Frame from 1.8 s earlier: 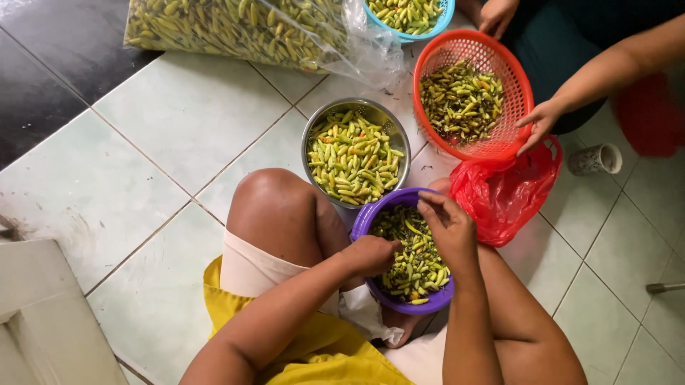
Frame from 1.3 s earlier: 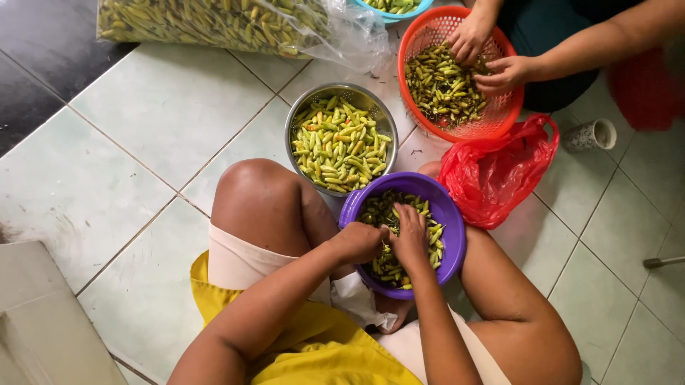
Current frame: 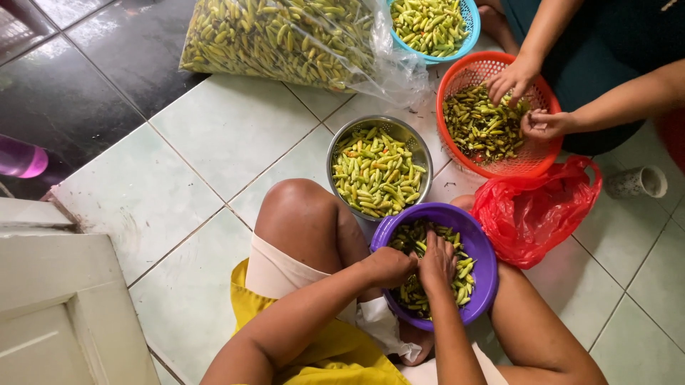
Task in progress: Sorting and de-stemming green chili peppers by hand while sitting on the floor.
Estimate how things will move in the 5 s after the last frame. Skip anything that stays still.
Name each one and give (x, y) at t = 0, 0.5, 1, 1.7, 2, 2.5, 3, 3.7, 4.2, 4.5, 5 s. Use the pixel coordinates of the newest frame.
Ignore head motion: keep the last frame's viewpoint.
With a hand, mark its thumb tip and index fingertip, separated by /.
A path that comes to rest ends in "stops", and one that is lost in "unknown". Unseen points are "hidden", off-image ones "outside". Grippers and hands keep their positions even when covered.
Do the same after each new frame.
left hand: (408, 271)/(412, 254) (406, 275)/(409, 261) (406, 271)/(406, 258) (398, 268)/(399, 260) (391, 270)/(395, 261) (391, 269)/(397, 260) (391, 269)/(398, 260) (400, 254)/(414, 248) (396, 264)/(406, 254) stops
right hand: (411, 253)/(431, 233) (410, 257)/(421, 237) (430, 238)/(436, 218) (421, 256)/(430, 243) (439, 259)/(447, 245) (446, 266)/(442, 251) (437, 278)/(432, 269) (426, 265)/(425, 261) (416, 268)/(418, 266) (424, 267)/(421, 263) (420, 241)/(423, 232)

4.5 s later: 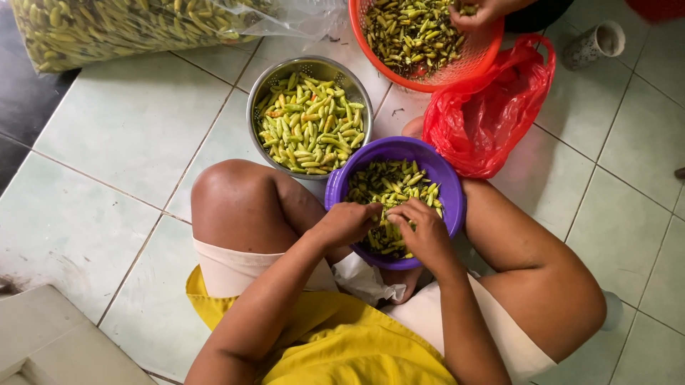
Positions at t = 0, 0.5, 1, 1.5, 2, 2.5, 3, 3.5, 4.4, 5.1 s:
right hand: (395, 218)/(390, 215) (388, 186)/(390, 174) (405, 206)/(404, 195) (395, 213)/(395, 210) (402, 213)/(400, 212) (404, 200)/(401, 185) (399, 209)/(397, 201) (412, 228)/(409, 215) (369, 218)/(373, 207) (394, 220)/(389, 213)

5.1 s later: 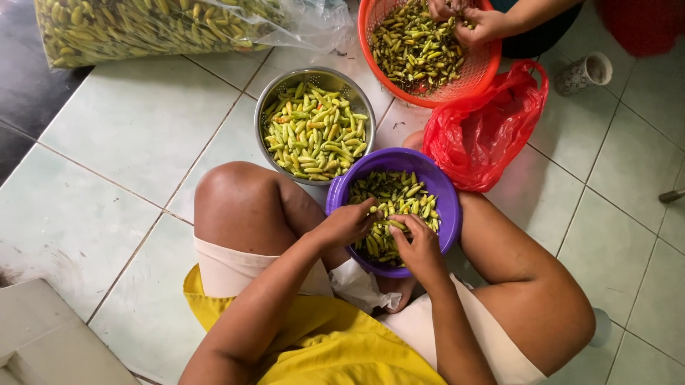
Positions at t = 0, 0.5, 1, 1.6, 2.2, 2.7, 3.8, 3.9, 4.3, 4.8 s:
handful of green chilies: (374, 210) (374, 209) (376, 208) (375, 207) (314, 156) hidden hidden hidden hidden hidden
green chili pepper: hidden hidden hidden hidden hidden hidden (385, 221) (385, 223) (382, 222) (345, 163)
left hand: (377, 219)/(374, 213) (375, 216)/(378, 212) (380, 214)/(381, 218) (376, 214)/(376, 214) (320, 151)/(333, 143) (300, 142)/(286, 117) (387, 222)/(392, 223) (387, 224)/(391, 227) (385, 223)/(390, 227) (342, 167)/(351, 158)
right hand: (392, 227)/(388, 220) (392, 217)/(394, 216) (399, 219)/(395, 219) (405, 214)/(404, 213) (412, 234)/(410, 216) (418, 221)/(418, 206) (397, 228)/(397, 229) (398, 230)/(398, 232) (410, 230)/(407, 230) (391, 219)/(397, 213)

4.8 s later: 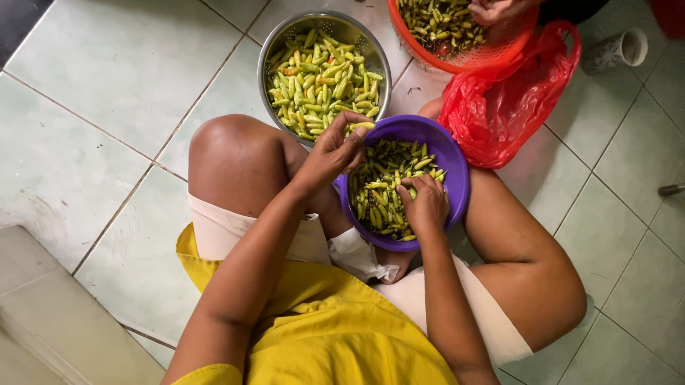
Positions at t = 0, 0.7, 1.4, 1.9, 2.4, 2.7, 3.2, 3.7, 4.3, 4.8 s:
green chili pepper: hidden (425, 185) (401, 173) (364, 123) hidden hidden hidden hidden hidden hidden
left hand: (359, 130)/(369, 120) (393, 159)/(401, 131) (396, 161)/(405, 167) (355, 117)/(365, 109) (341, 108)/(348, 89) (340, 109)/(334, 80) (396, 167)/(406, 152) (401, 166)/(406, 170) (364, 126)/(382, 133) (359, 122)/(376, 129)
right hand: (398, 189)/(404, 183) (429, 183)/(422, 184) (406, 199)/(400, 200) (381, 184)/(379, 174) (385, 190)/(380, 180) (386, 188)/(384, 182) (421, 185)/(420, 169) (413, 182)/(406, 187) (390, 167)/(395, 151) (407, 167)/(406, 152)

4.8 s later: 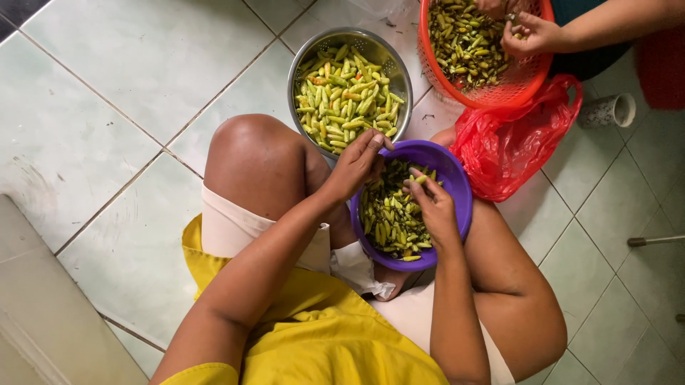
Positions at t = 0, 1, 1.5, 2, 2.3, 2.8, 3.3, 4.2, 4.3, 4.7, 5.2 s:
green chili pepper: (420, 180) (412, 156) (413, 182) (380, 139) hidden hidden hidden hidden hidden hidden hidden
green chili pepper: hidden hidden hidden hidden hidden hidden (387, 190) (403, 193) (405, 190) (402, 188) hidden
left hand: (378, 137)/(392, 146) (388, 147)/(398, 140) (412, 185)/(422, 191) (383, 145)/(397, 141) (378, 137)/(394, 128) (371, 135)/(386, 123) (361, 125)/(356, 94) (410, 195)/(417, 167) (412, 196)/(421, 179) (408, 188)/(419, 198) (393, 159)/(417, 155)
right hand: (412, 186)/(412, 172) (409, 168)/(413, 150) (408, 192)/(405, 187) (418, 203)/(415, 187) (381, 217)/(387, 200) (400, 198)/(406, 186) (392, 190)/(396, 188) (405, 206)/(405, 193) (406, 203)/(404, 192) (407, 206)/(401, 210) (425, 201)/(426, 197)

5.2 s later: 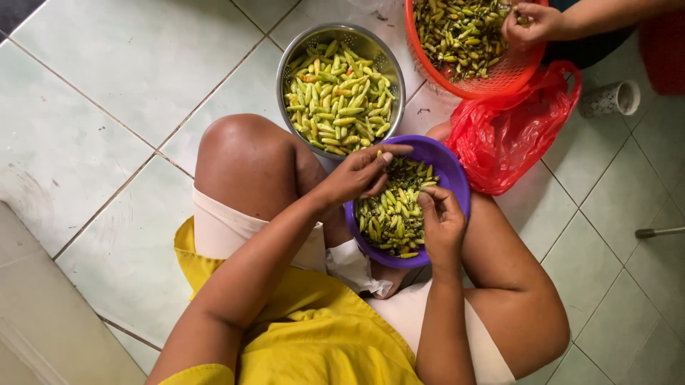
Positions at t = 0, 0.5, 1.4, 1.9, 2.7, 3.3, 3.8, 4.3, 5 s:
green chili pepper: hidden hidden (408, 183) (385, 147) hidden hidden hidden hidden hidden
left hand: (384, 153)/(408, 149) (367, 129)/(356, 80) (403, 181)/(405, 190) (381, 152)/(390, 148) (405, 169)/(418, 165) (386, 150)/(403, 155) (397, 167)/(410, 172) (402, 172)/(410, 176) (364, 129)/(375, 124)
right hand: (419, 196)/(420, 191) (382, 202)/(386, 191) (423, 182)/(419, 184) (379, 188)/(386, 186) (404, 179)/(404, 181) (402, 197)/(401, 190) (405, 203)/(407, 194) (423, 176)/(431, 171) (396, 203)/(406, 199)

